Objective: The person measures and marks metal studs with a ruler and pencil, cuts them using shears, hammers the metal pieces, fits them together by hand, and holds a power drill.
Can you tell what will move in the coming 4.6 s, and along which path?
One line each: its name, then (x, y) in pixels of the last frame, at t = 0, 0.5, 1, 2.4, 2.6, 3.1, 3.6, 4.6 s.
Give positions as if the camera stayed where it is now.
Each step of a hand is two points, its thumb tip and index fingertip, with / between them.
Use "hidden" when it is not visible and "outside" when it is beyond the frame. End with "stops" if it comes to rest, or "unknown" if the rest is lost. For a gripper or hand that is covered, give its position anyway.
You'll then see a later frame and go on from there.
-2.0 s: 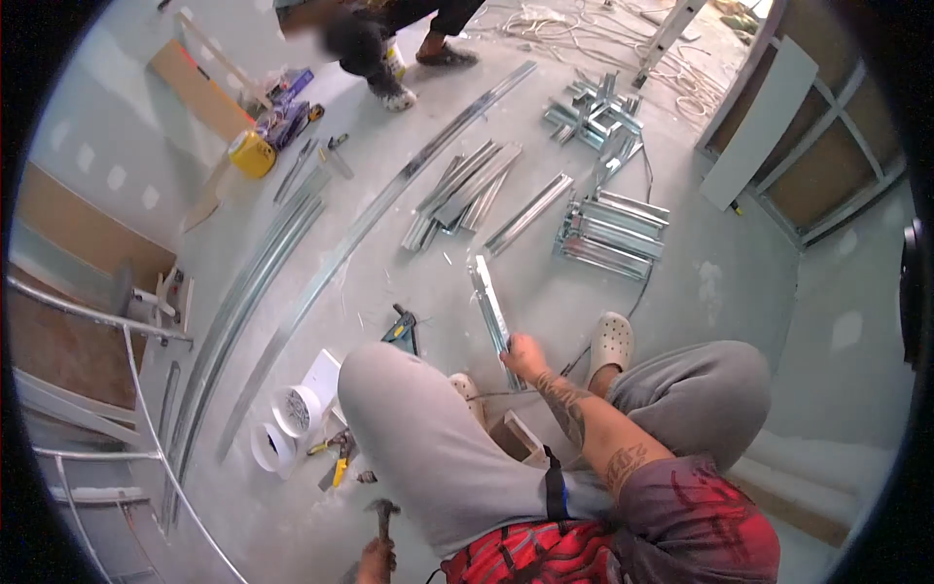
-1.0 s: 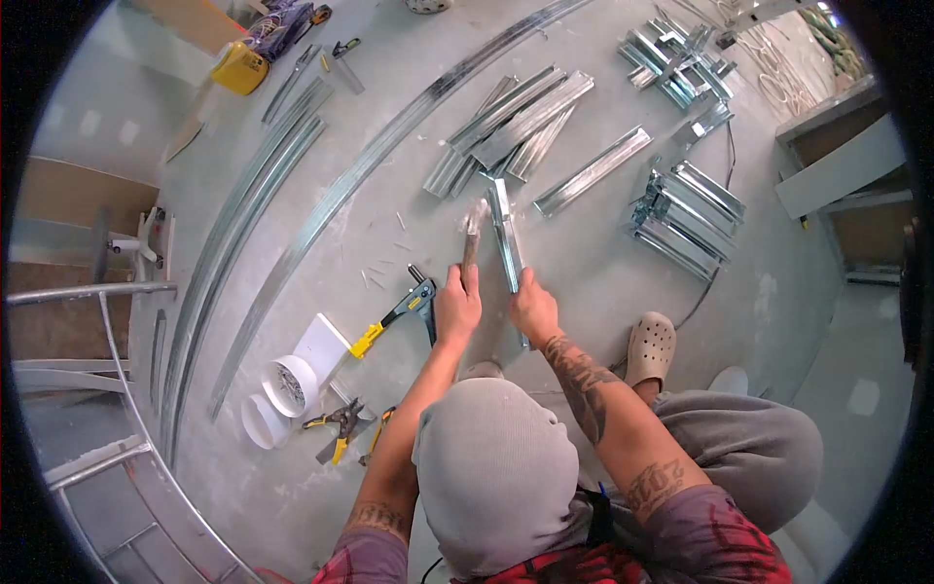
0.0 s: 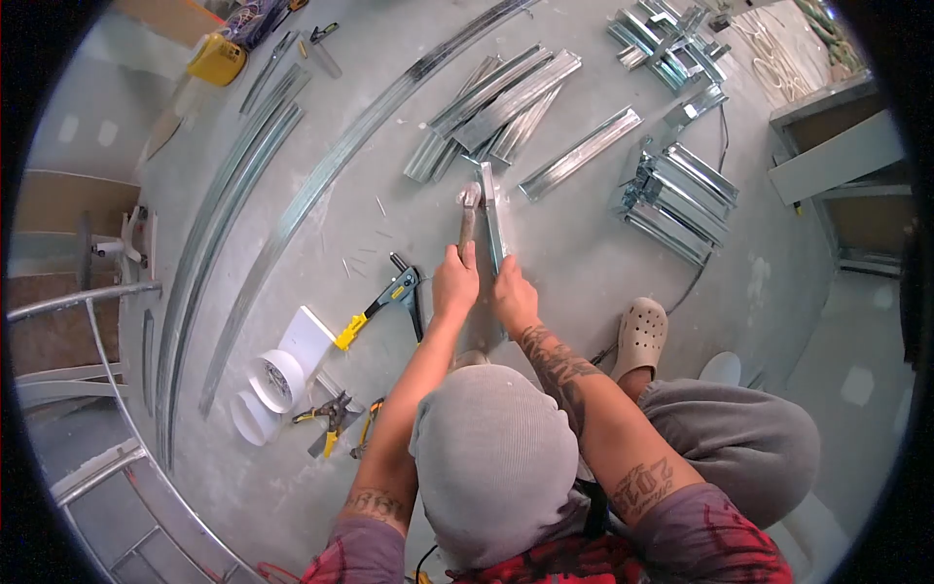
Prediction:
claw hammer with wooden handle: (467, 234) (462, 240) (427, 282) (528, 344) (532, 346) (533, 333) (527, 341) (449, 349)
short metal stud with end tab: (493, 231) (492, 231) (515, 253) (588, 304) (591, 304) (591, 305) (590, 304) (582, 309)
left hand: (472, 243)/(461, 256) (468, 245)/(458, 257) (442, 289)/(437, 304) (499, 354)/(487, 348) (507, 350)/(492, 345) (509, 342)/(491, 336) (507, 342)/(488, 335) (446, 372)/(438, 377)
right hand: (501, 277)/(507, 266) (498, 280)/(507, 269) (534, 284)/(538, 267) (595, 308)/(594, 306) stops

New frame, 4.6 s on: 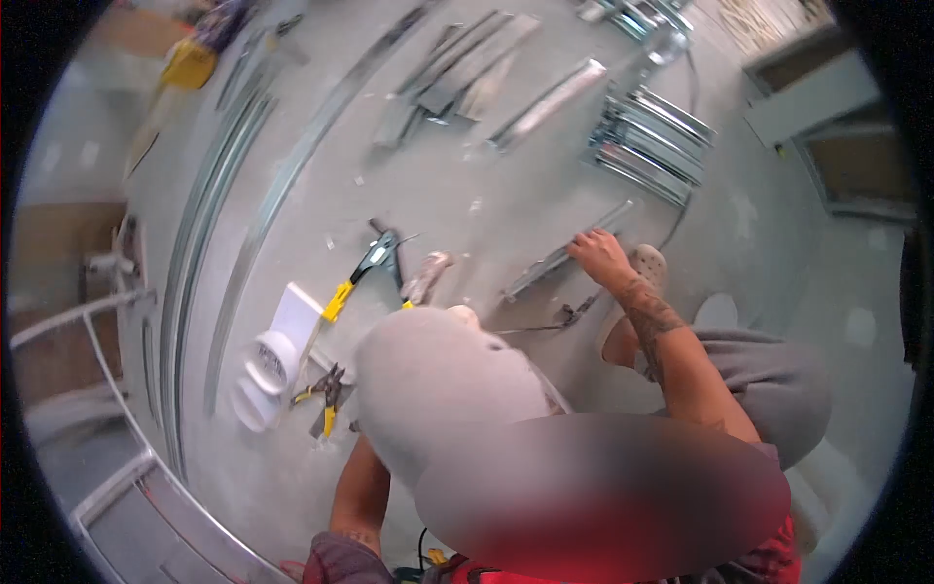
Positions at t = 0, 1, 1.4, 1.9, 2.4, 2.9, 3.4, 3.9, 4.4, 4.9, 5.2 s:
claw hammer with wooden handle: (422, 289) (404, 493) stops
short metal stud with end tab: (563, 254) (439, 259) (644, 286) (662, 228) (653, 209) (688, 170) (712, 183) (622, 250) (633, 248) (667, 220) (691, 253)
left hand: (429, 325)/(423, 333) (355, 455)/(342, 456) (353, 417)/(302, 329) (430, 280)/(428, 246) (406, 251)/(396, 234) (478, 322)/(466, 306) (524, 317)/(500, 292) (350, 275)/(359, 247) (377, 181)/(389, 163) (389, 122)/(397, 109) (207, 42)/(259, 28)
right hand: (579, 254)/(574, 250) (478, 295)/(353, 204) (591, 306)/(520, 237) (578, 272)/(542, 222) (569, 264)/(532, 219) (562, 226)/(541, 170) (567, 252)/(586, 180) (604, 290)/(609, 188) (562, 245)/(609, 266) (573, 204)/(594, 231) (698, 353)/(526, 225)

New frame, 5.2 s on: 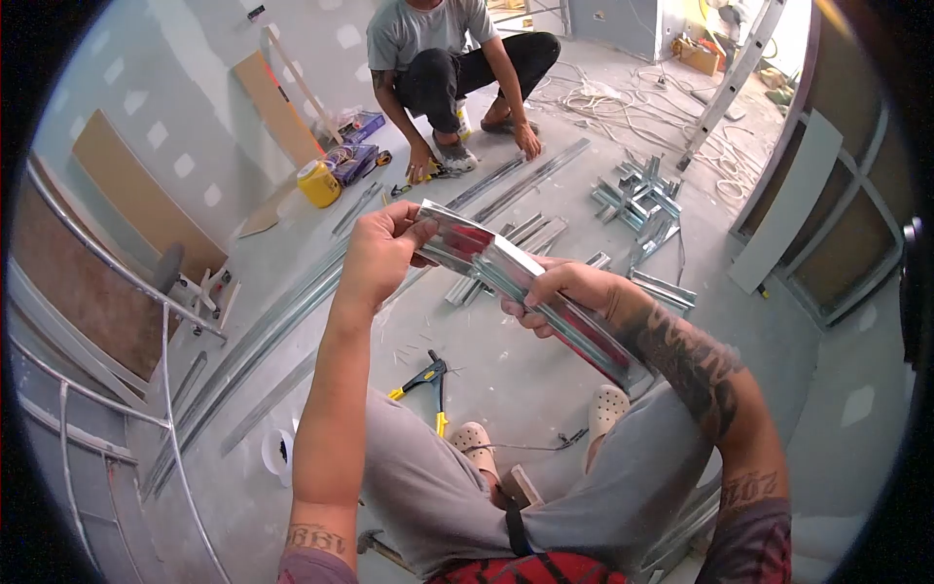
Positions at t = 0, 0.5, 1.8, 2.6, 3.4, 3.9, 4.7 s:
claw hammer with wooden handle: (385, 552) (385, 552) (385, 552) (385, 552) (338, 453) (444, 331) (438, 336)
short metal stud with end tab: (533, 285) (561, 302) (441, 333) (460, 334) (457, 330) (469, 326) (463, 332)
left hand: (435, 222)/(443, 224) (464, 224)/(469, 212) (434, 348)/(443, 317) (352, 503)/(350, 508) (341, 450)/(342, 458) (446, 338)/(434, 337) (442, 344)/(428, 344)
right hand: (532, 305)/(489, 281) (527, 266)/(503, 232) (443, 350)/(449, 316) (463, 352)/(468, 326) stops

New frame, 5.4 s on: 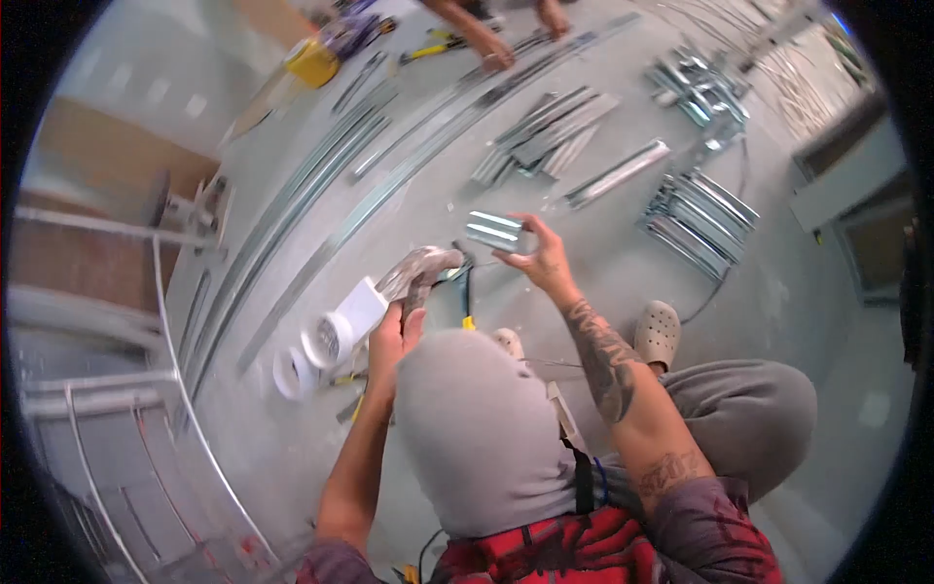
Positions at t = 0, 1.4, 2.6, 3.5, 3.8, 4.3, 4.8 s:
short metal stud with end tab: (496, 234) (584, 308) (584, 308) (584, 308) (584, 308) hidden hidden
gray and yellow corded power drill: hidden hidden hidden (262, 295) (677, 252) (774, 365) (831, 366)
left hand: (421, 312)/(413, 311) (440, 385)/(418, 379) (414, 435)/(392, 416) (326, 384)/(261, 229) (623, 418)/(692, 92) (623, 453)/(748, 324) (614, 485)/(705, 369)
right hand: (499, 257)/(509, 216) (636, 20)/outside (539, 261)/(525, 243) (454, 190)/(395, 196) (770, 152)/(659, 97) (889, 270)/(825, 151) (900, 262)/(884, 180)

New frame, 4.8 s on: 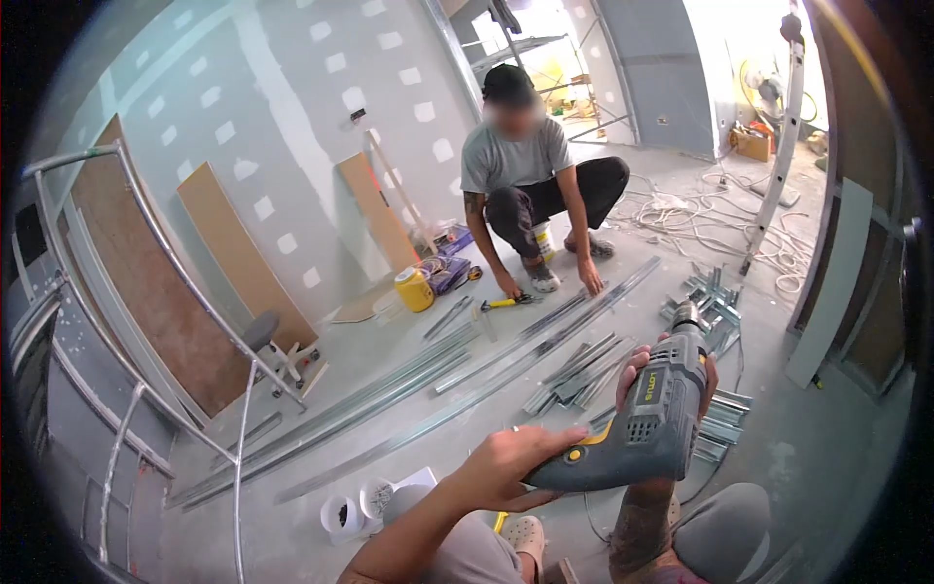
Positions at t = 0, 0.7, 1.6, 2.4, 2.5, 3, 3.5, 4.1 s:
gray and yellow corded power drill: (649, 423) (629, 448) (611, 436) (606, 424) (606, 427) (596, 435) stops
left hand: (554, 496)/(575, 430) outside outside outside outside outside outside outside
right hand: (713, 362)/(667, 337) (690, 383)/(652, 355) (678, 378)/(641, 350) (668, 372)/(629, 345) (667, 372)/(629, 346) (649, 376)/(607, 351) stops

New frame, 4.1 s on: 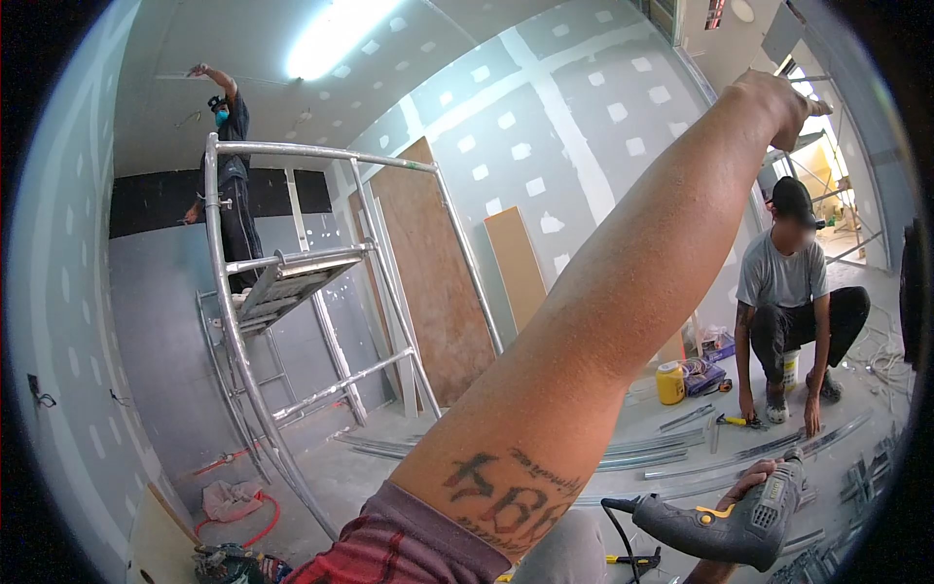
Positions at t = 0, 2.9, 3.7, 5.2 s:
gray and yellow corded power drill: (740, 523) (719, 491) (716, 497) (690, 517)
right hand: (793, 493)/(778, 461) (757, 479)/(743, 452) (760, 483)/(739, 461) (755, 500)/(722, 477)

